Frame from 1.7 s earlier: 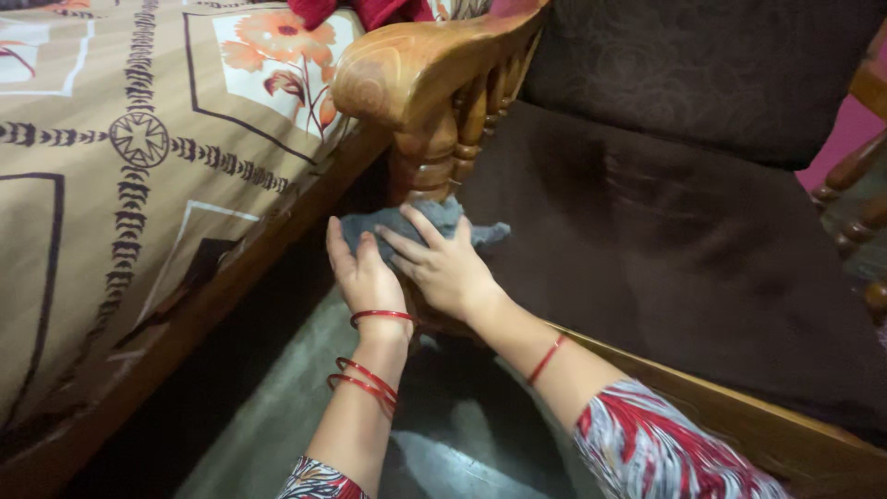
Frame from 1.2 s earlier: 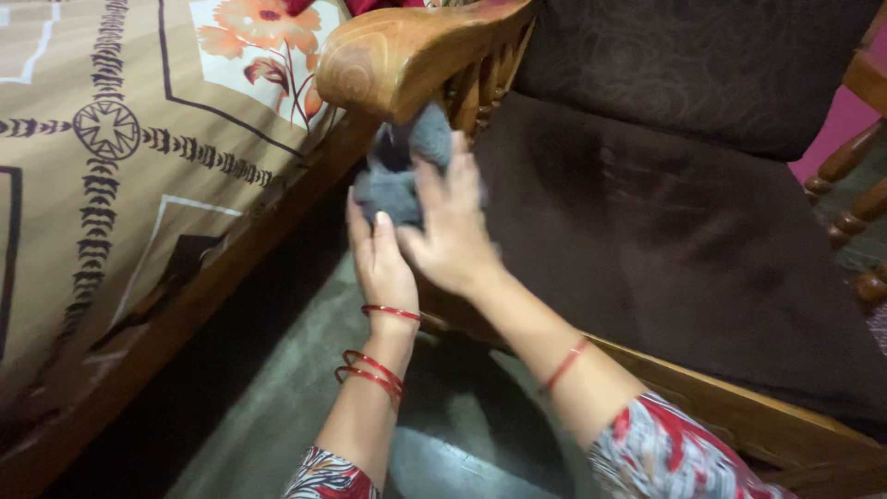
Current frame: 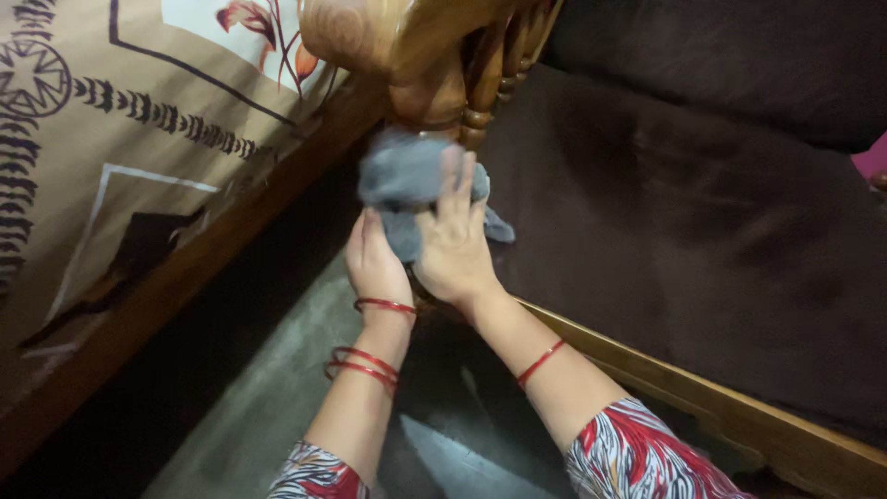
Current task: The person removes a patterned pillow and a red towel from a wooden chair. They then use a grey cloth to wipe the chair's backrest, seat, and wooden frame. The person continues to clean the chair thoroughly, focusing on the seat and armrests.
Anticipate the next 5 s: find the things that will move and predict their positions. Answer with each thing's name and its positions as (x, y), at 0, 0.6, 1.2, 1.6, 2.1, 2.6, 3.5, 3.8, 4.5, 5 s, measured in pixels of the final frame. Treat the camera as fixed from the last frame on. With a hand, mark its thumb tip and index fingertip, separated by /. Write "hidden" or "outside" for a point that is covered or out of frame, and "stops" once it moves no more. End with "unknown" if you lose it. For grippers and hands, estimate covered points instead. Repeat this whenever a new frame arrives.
grey cloth: (420, 187) (405, 182) (452, 212) (460, 127) (455, 177) (466, 148) (449, 104) (458, 126) (408, 209) (417, 246)
left hand: (373, 208)/(388, 192) (356, 219)/(324, 207) (389, 205)/(372, 188) (431, 185)/(383, 159) (471, 231)/(382, 162) (433, 247)/(387, 164) (414, 232)/(384, 146) (411, 236)/(384, 147) (364, 253)/(349, 210) (354, 262)/(340, 220)
right hand: (416, 235)/(420, 201) (361, 224)/(364, 199) (488, 213)/(470, 200) (450, 154)/(438, 141) (436, 93)/(414, 94) (461, 148)/(446, 147) (450, 73)/(436, 82) (470, 98)/(444, 100) (431, 226)/(405, 204) (395, 286)/(380, 248)

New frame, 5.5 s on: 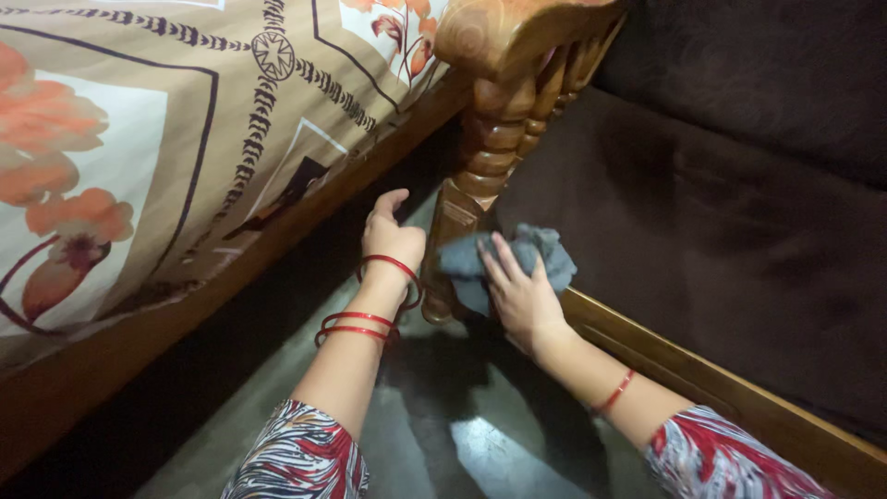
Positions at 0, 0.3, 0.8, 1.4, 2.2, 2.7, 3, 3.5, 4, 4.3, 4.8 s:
grey cloth: (502, 261) (472, 251) (467, 269) (477, 239) (460, 263) (451, 181) (469, 200) (465, 270) (463, 193) (460, 232) (470, 169)
left hand: (410, 232)/(402, 193) (422, 226)/(411, 194) (427, 234)/(414, 206) (427, 240)/(412, 213) (451, 231)/(454, 231) (394, 213)/(401, 209) (401, 216)/(406, 211) (403, 219)/(406, 212) (405, 213)/(406, 207) stops
right hand: (500, 303)/(492, 272) (454, 293)/(436, 262) (455, 309)/(442, 287) (483, 257)/(490, 245) (458, 294)/(468, 233) (450, 220)/(435, 192) (446, 234)/(442, 203) (446, 304)/(441, 285) (448, 227)/(438, 208) (443, 267)/(431, 246) (460, 201)/(453, 185)

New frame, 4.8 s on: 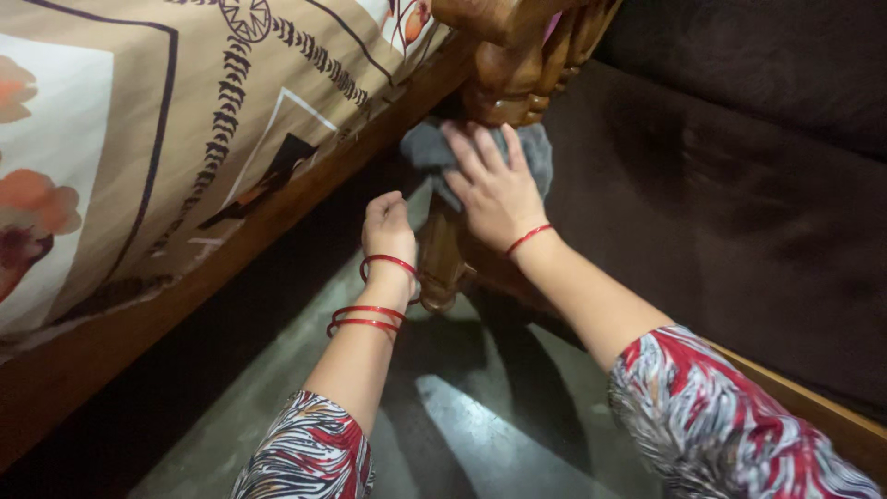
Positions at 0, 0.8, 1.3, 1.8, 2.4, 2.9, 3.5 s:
grey cloth: (471, 157) (473, 204) (467, 195) (476, 251) (448, 250) (500, 233) (507, 263)
left hand: (399, 202)/(399, 193) (400, 197)/(401, 188) (406, 193)/(405, 186) (412, 204)/(411, 197) (429, 202)/(444, 211) (433, 215)/(449, 225) (438, 224)/(443, 221)
right hand: (460, 193)/(452, 174) (461, 220)/(462, 213) (462, 233)/(470, 179) (455, 284)/(430, 257) (441, 271)/(436, 226) (478, 284)/(472, 245) (493, 312)/(480, 289)

